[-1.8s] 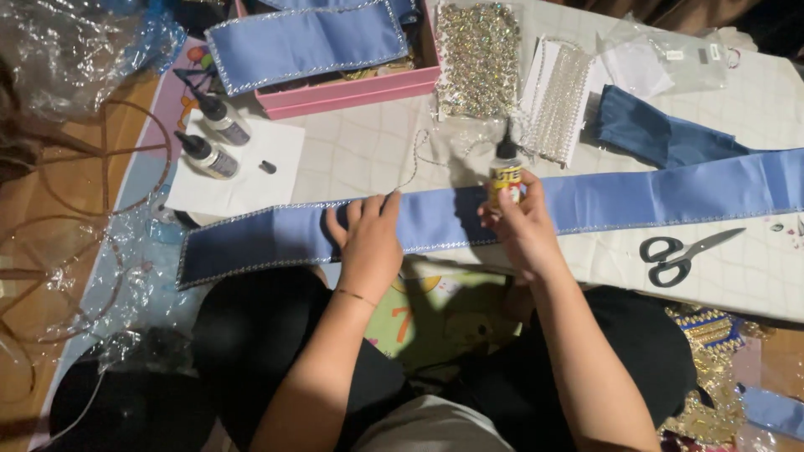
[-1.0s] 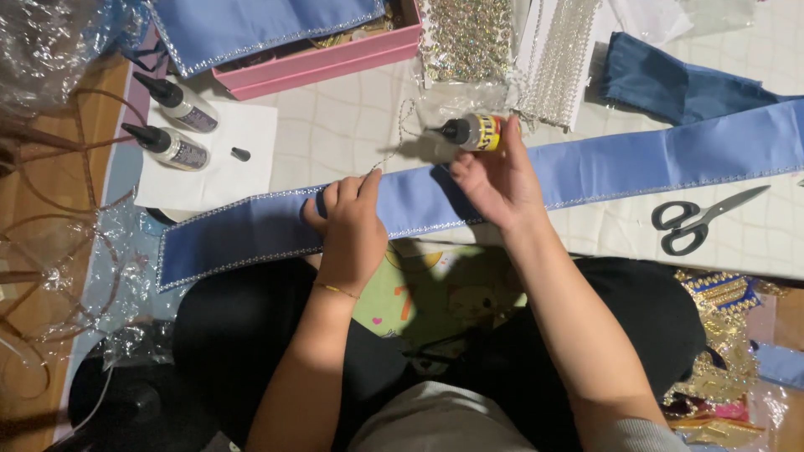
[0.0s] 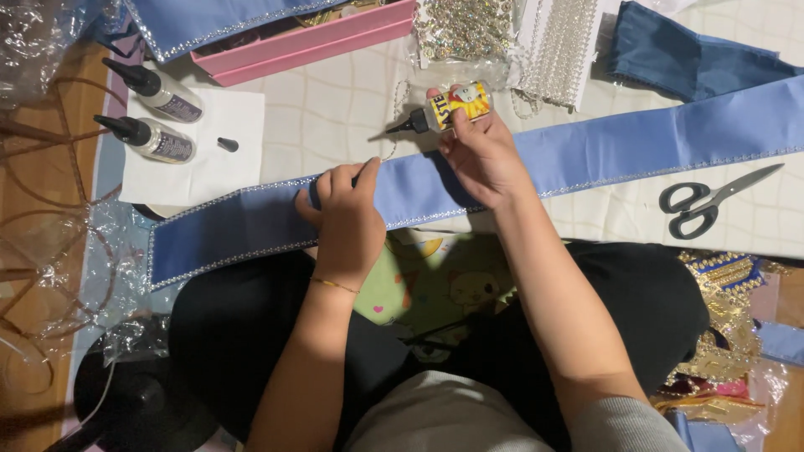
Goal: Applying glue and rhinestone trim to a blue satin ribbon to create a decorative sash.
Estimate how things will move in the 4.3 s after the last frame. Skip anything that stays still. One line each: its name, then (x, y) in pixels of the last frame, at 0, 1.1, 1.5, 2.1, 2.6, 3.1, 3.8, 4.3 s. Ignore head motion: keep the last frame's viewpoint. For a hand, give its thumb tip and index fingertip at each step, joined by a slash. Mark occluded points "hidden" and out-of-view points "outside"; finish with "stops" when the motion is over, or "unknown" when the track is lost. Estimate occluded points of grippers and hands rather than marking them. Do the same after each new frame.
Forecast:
glue bottle with yellow label: (450, 109) (399, 119) stops
left hand: (357, 205)/(376, 157) (368, 201)/(371, 162) (368, 200)/(371, 163) (368, 200)/(371, 165) (365, 202)/(371, 168) (366, 204)/(372, 170) (367, 206)/(372, 171) (359, 172)/(356, 121)
right hand: (457, 100)/(458, 106) (387, 140)/(395, 96) (381, 147)/(387, 103) (382, 150)/(390, 102) (382, 152)/(390, 105) (384, 154)/(393, 108) (379, 155)/(390, 107) (385, 151)/(392, 105)

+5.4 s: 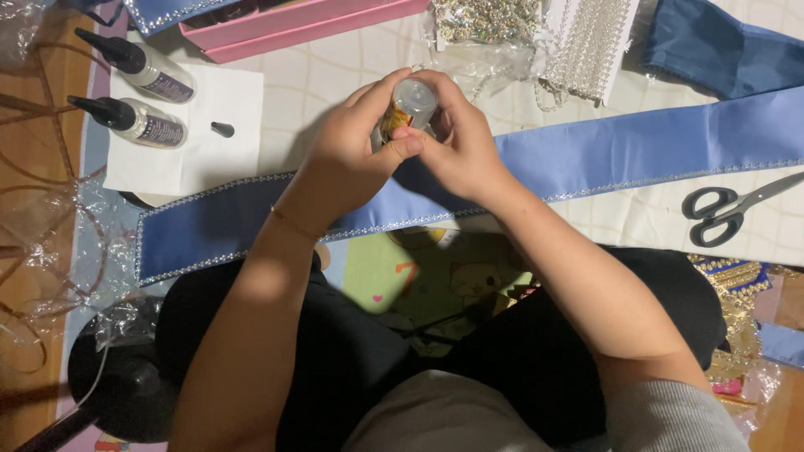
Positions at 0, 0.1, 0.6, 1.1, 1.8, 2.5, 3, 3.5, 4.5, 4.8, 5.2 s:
glue bottle with yellow label: (408, 109) (408, 108) (411, 109) (418, 109) (432, 107) (456, 103) (468, 103) (478, 103) (508, 98) (513, 98) (541, 83)
left hand: (416, 143)/(411, 75) (414, 143)/(411, 75) (413, 146)/(416, 79) (422, 143)/(424, 78) (436, 139)/(438, 76) (458, 136)/(463, 74) (471, 135)/(477, 74) (479, 136)/(487, 73) (508, 130)/(520, 67) (509, 132)/(527, 67) (512, 127)/(522, 46)
right hand: (399, 137)/(406, 82) (399, 136)/(406, 81) (398, 137)/(409, 83) (403, 139)/(417, 83) (417, 138)/(431, 83) (435, 132)/(453, 81) (445, 134)/(466, 80) (455, 131)/(477, 81) (482, 128)/(510, 76) (487, 125)/(514, 76) (528, 99)/(555, 55)

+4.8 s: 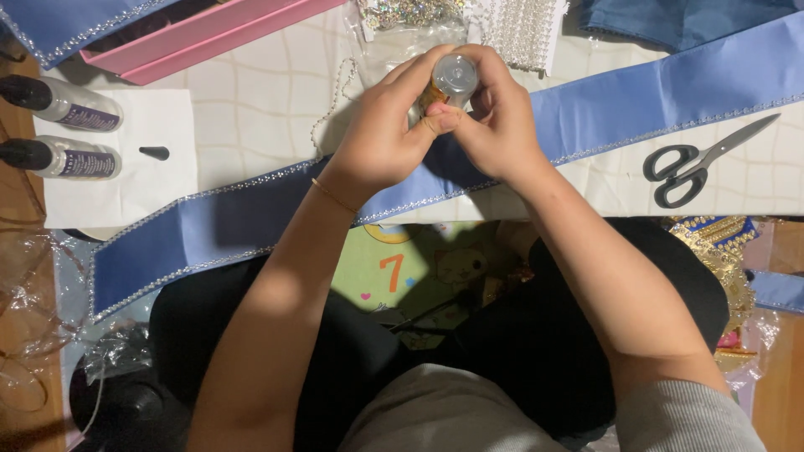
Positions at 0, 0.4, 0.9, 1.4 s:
glue bottle with yellow label: (448, 85) (474, 66) (472, 36) (340, 65)
left hand: (449, 122)/(453, 52) (448, 117)/(440, 31) (307, 185)/(285, 162) (349, 206)/(325, 172)
right hand: (429, 116)/(448, 62) (463, 84)/(484, 34) (528, 18)/(485, 30) (381, 74)/(347, 61)

